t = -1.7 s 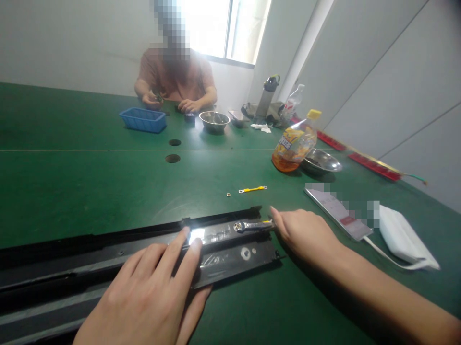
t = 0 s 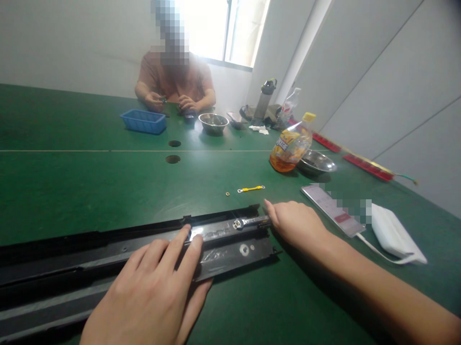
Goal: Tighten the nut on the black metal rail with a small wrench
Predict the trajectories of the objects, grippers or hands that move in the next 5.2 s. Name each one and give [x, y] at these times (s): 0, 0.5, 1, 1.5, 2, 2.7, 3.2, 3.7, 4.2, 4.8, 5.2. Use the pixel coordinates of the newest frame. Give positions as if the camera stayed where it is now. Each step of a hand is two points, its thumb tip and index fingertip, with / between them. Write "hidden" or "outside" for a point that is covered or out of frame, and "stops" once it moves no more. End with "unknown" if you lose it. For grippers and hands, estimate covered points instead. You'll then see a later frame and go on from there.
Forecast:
right hand: [266, 204]/[277, 224] [267, 207]/[278, 227] [261, 197]/[272, 213] [270, 213]/[283, 233] [261, 197]/[272, 212] [264, 199]/[275, 216] [269, 211]/[283, 230] [261, 196]/[272, 212] [266, 207]/[279, 227] [267, 211]/[281, 231] [261, 198]/[272, 213]

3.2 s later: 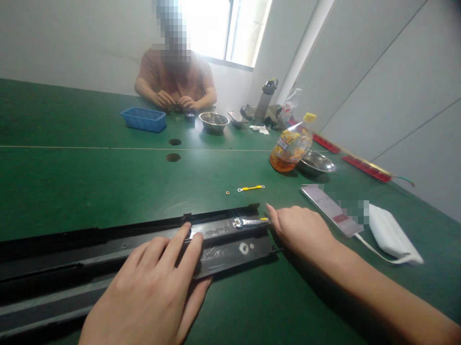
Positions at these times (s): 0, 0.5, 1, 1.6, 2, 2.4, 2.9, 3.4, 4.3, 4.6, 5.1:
right hand: [268, 210]/[282, 229] [260, 196]/[271, 211] [266, 206]/[278, 226] [267, 210]/[280, 230] [260, 197]/[271, 212] [266, 207]/[280, 225] [259, 196]/[270, 210] [267, 211]/[280, 227] [266, 207]/[278, 222] stops

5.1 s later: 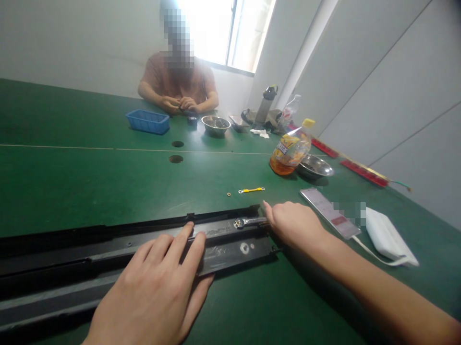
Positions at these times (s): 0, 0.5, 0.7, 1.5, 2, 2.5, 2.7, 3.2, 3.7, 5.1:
right hand: [264, 206]/[278, 223] [262, 200]/[272, 216] [262, 201]/[271, 216] [267, 209]/[275, 229] [266, 209]/[275, 230] [262, 202]/[270, 222] [267, 208]/[273, 229] [267, 207]/[277, 229] [268, 205]/[275, 224] [266, 198]/[275, 215]

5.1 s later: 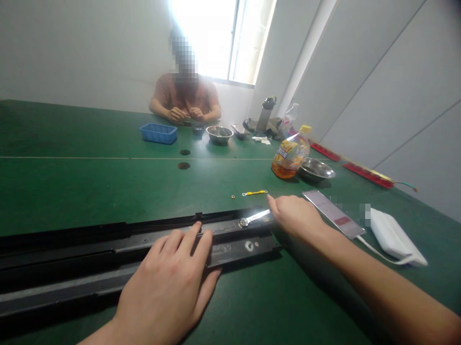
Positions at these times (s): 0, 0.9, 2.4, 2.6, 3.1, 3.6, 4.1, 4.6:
right hand: [268, 199]/[278, 216] [269, 208]/[280, 229] [262, 208]/[268, 211] [264, 210]/[270, 215] [262, 206]/[266, 209] [262, 205]/[266, 206] [266, 207]/[269, 212] [273, 215]/[272, 217]

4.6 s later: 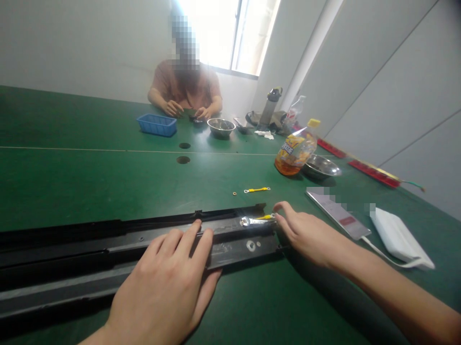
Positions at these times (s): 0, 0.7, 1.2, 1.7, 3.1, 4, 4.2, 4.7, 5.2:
right hand: [277, 215]/[275, 215] [275, 215]/[273, 205] [272, 210]/[270, 198] [268, 200]/[267, 192] [275, 211]/[272, 205] [277, 211]/[280, 220] [281, 206]/[279, 219] [278, 217]/[278, 224] [276, 207]/[288, 227]

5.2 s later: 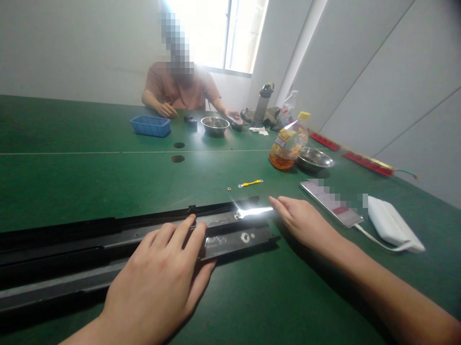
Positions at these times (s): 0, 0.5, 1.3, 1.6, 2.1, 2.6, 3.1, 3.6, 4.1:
right hand: [269, 199]/[281, 218] [269, 196]/[286, 214] [274, 198]/[288, 213] [272, 198]/[283, 215] [269, 196]/[273, 209] [268, 192]/[273, 208] [274, 200]/[280, 219] [272, 205]/[281, 224] [269, 202]/[277, 221]

